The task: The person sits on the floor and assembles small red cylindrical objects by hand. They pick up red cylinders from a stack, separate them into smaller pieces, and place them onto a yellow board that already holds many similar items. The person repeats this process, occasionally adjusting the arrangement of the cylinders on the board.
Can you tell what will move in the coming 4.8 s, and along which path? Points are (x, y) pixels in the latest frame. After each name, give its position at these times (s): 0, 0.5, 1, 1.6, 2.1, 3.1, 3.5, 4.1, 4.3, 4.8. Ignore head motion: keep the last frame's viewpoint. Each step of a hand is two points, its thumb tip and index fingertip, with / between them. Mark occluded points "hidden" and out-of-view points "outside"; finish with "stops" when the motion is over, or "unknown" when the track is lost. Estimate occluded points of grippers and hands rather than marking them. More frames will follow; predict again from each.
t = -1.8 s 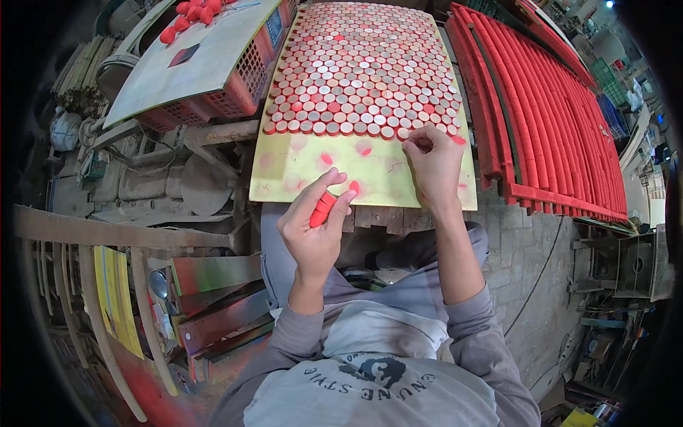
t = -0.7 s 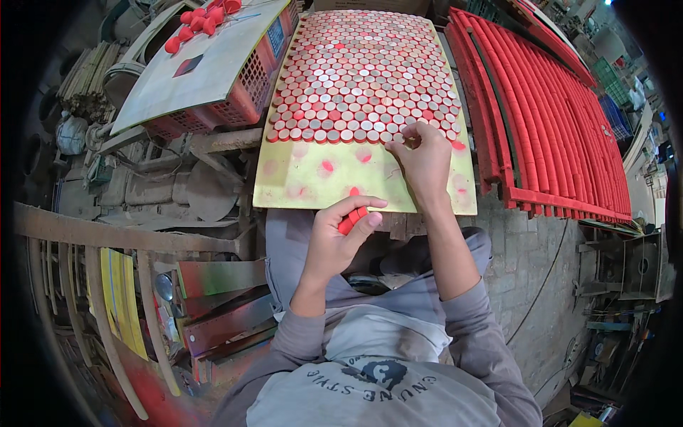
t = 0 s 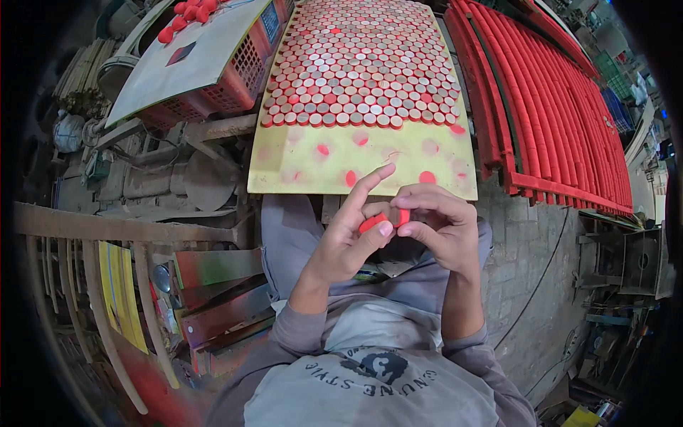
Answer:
small red cylinder piece: (403, 217) (423, 146) (406, 138) (410, 124) (409, 123) (421, 129) stops
small red cylinder piece: (378, 220) (363, 212) (353, 204) (353, 200) (365, 188) (368, 191) (369, 192) (408, 222) (410, 231) (426, 208)
small red cylinder piece: (366, 226) (352, 220) (342, 211) (340, 207) (355, 197) (364, 199) (368, 199) (401, 222) (405, 230) (411, 212)
left hand: (390, 224)/(383, 165) (376, 213)/(375, 164) (368, 204)/(373, 166) (364, 199)/(374, 167) (376, 196)/(389, 174) (378, 196)/(383, 174) (370, 191)/(381, 169) (406, 232)/(412, 221) (409, 236)/(415, 234) (409, 219)/(419, 222)
right hand: (400, 234)/(397, 200) (421, 157)/(428, 139) (411, 144)/(419, 129) (410, 136)/(420, 126) (417, 155)/(423, 143) (421, 140)/(433, 127) (425, 133)/(435, 122) (407, 236)/(407, 206) (409, 243)/(409, 217) (423, 223)/(417, 205)

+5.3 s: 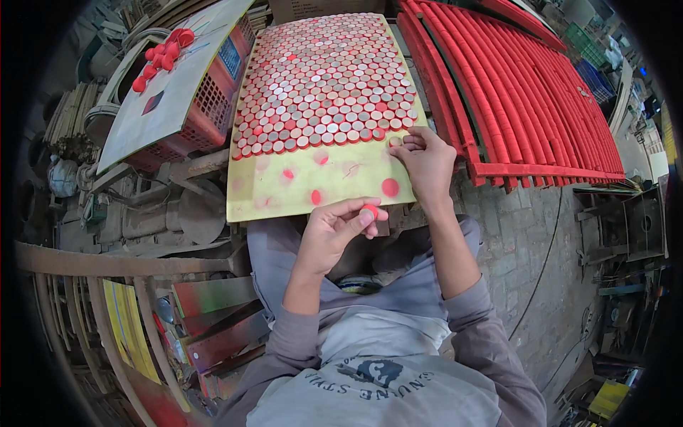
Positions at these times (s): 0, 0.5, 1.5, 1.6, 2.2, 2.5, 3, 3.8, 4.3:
small red cylinder piece: (370, 211) (367, 224) (405, 137) stops
left hand: (366, 216)/(376, 200) (370, 227)/(378, 211) (352, 208)/(356, 191) (349, 207)/(352, 190) (335, 206)/(339, 193) (413, 258)/(423, 246) (419, 283)/(439, 283) (358, 179)/(363, 151) (335, 135)/(331, 114)
right hand: (398, 149)/(408, 134) (396, 141)/(404, 127) (408, 145)/(416, 134) (409, 144)/(417, 134) (404, 187)/(412, 174) (491, 195)/(496, 184) (453, 38)/(465, 34) (418, 7)/(420, 12) outside/(432, 15)

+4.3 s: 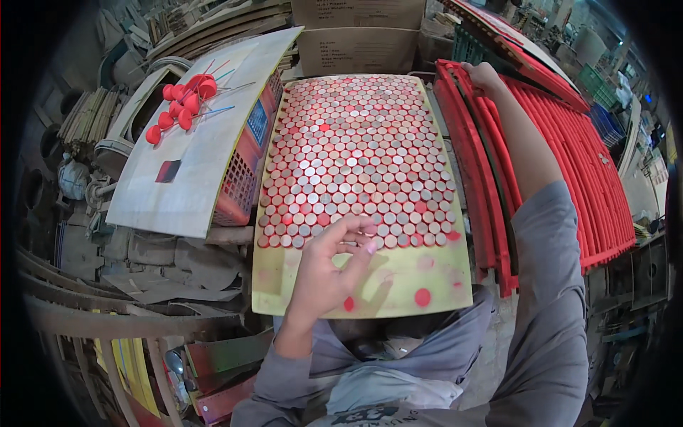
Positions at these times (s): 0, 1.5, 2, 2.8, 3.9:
small red cylinder piece: hidden (418, 340) (409, 377) (396, 371) (382, 366)
small red cylinder piece: hidden (389, 329) (385, 359) (376, 364) (355, 374)
left hand: (373, 250)/(368, 222) (422, 346)/(421, 327) (413, 378)/(420, 361) (403, 374)/(400, 359) (386, 369)/(389, 355)
right hand: (454, 63)/(462, 81) (429, 333)/(418, 321) (416, 371)/(414, 361) (401, 354)/(402, 361) (441, 260)/(449, 242)

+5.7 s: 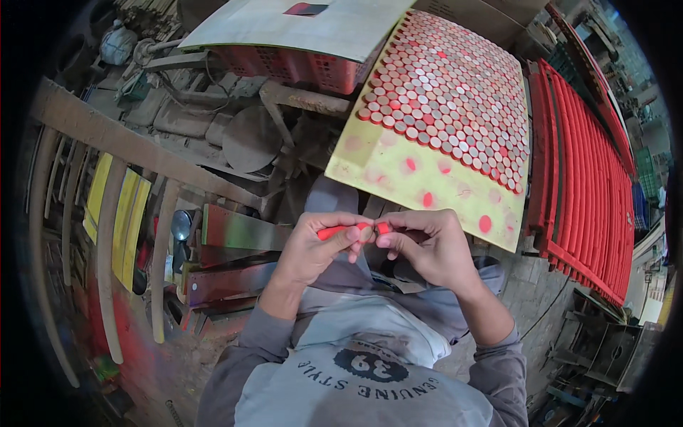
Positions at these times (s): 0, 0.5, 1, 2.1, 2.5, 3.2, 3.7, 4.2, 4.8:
small red cylinder piece: (383, 228) (368, 137) (366, 125) stops
small red cylinder piece: (363, 226) (350, 136) (355, 132) hidden hidden (383, 133) (378, 127) stops
small red cylinder piece: (344, 230) (341, 136) (343, 132) (350, 144) (343, 141) (344, 131) (350, 127) (346, 121) hidden
small red cylinder piece: (336, 231) (337, 140) (340, 136) (344, 145) (336, 144) (339, 133) (346, 130) (342, 124) hidden
small red cylinder piece: (329, 233) (334, 143) (337, 139) (337, 147) (331, 146) (335, 136) (341, 132) (338, 127) hidden
small red cylinder piece: (322, 235) (332, 146) (335, 143) (331, 148) (326, 147) (331, 137) (337, 133) (334, 129) hidden
left hand: (357, 228)/(368, 220) (355, 145)/(347, 130) (360, 140)/(351, 125) (367, 144)/(367, 135) (354, 144)/(353, 138) (353, 132)/(350, 127) (361, 129)/(355, 123) (357, 125)/(344, 87) (389, 204)/(397, 169)
right hand: (381, 240)/(377, 226) (375, 144)/(383, 144) (376, 134)/(386, 136) (369, 154)/(371, 140) (372, 156)/(379, 149) (384, 144)/(394, 142) (384, 137)/(394, 141) (394, 147)/(407, 154) (385, 219)/(387, 190)

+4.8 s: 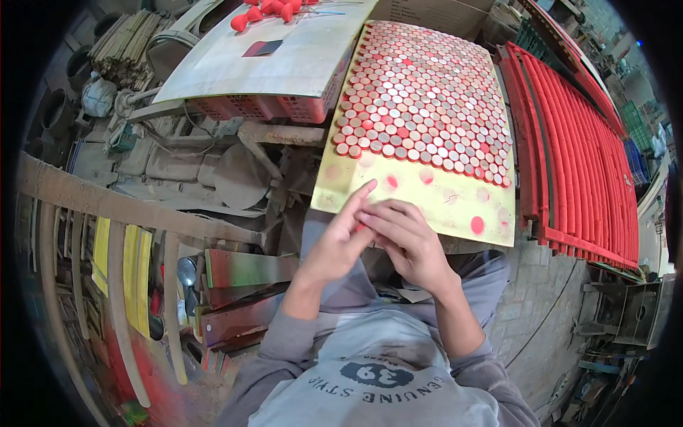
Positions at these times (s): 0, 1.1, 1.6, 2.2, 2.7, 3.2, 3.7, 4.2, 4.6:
small red cylinder piece: hidden (491, 256) (494, 270) (493, 271) (490, 282) (441, 234) (396, 193) (370, 161) (366, 155)
small red cylinder piece: hidden (486, 254) (488, 268) (489, 270) (485, 282) (451, 236) (418, 197) (390, 167) (385, 165)
small red cylinder piece: hidden (472, 250) (474, 263) (475, 265) (464, 272) (440, 293) hidden hidden hidden
small red cylinder piece: hidden (467, 250) (467, 263) (469, 264) (457, 271) (428, 285) (399, 293) (408, 290) (416, 294)
left hand: (375, 225)/(377, 189) (470, 267)/(476, 237) (470, 259)/(477, 246) (470, 277)/(479, 254) (461, 284)/(473, 264) (431, 293)/(430, 280) (394, 302)/(401, 288) (407, 293)/(412, 290) (413, 299)/(417, 294)
right hand: (373, 240)/(369, 214) (484, 265)/(494, 247) (480, 275)/(493, 256) (478, 279)/(491, 259) (473, 290)/(482, 268) (441, 303)/(440, 280) (399, 206)/(395, 189) (384, 178)/(388, 161) (366, 156)/(379, 147)

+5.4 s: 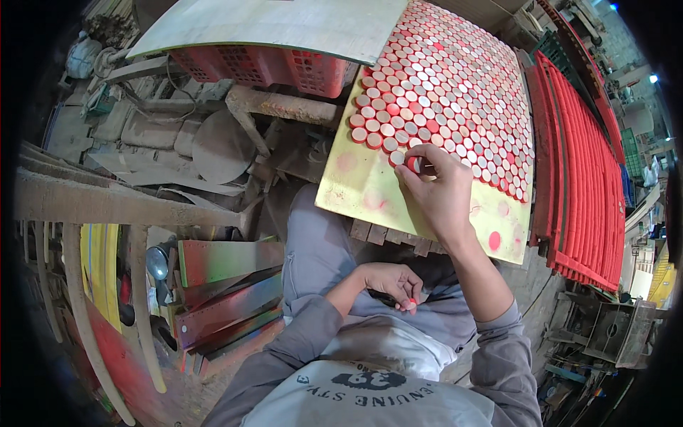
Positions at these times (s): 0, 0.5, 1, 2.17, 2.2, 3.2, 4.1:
small red cylinder piece: (410, 304) (410, 306) (407, 306) (422, 179) (422, 178) (429, 162) (427, 163)
left hand: (407, 310)/(412, 305) (407, 310)/(412, 306) (399, 316)/(412, 303) (372, 159)/(355, 114) (369, 158)/(351, 110) (361, 153)/(338, 97) (376, 156)/(345, 95)
right hand: (402, 169)/(414, 157) (403, 167)/(421, 156) (415, 182)/(423, 158) (422, 188)/(438, 177) (419, 187)/(436, 176) (420, 178)/(445, 154) (416, 171)/(438, 160)

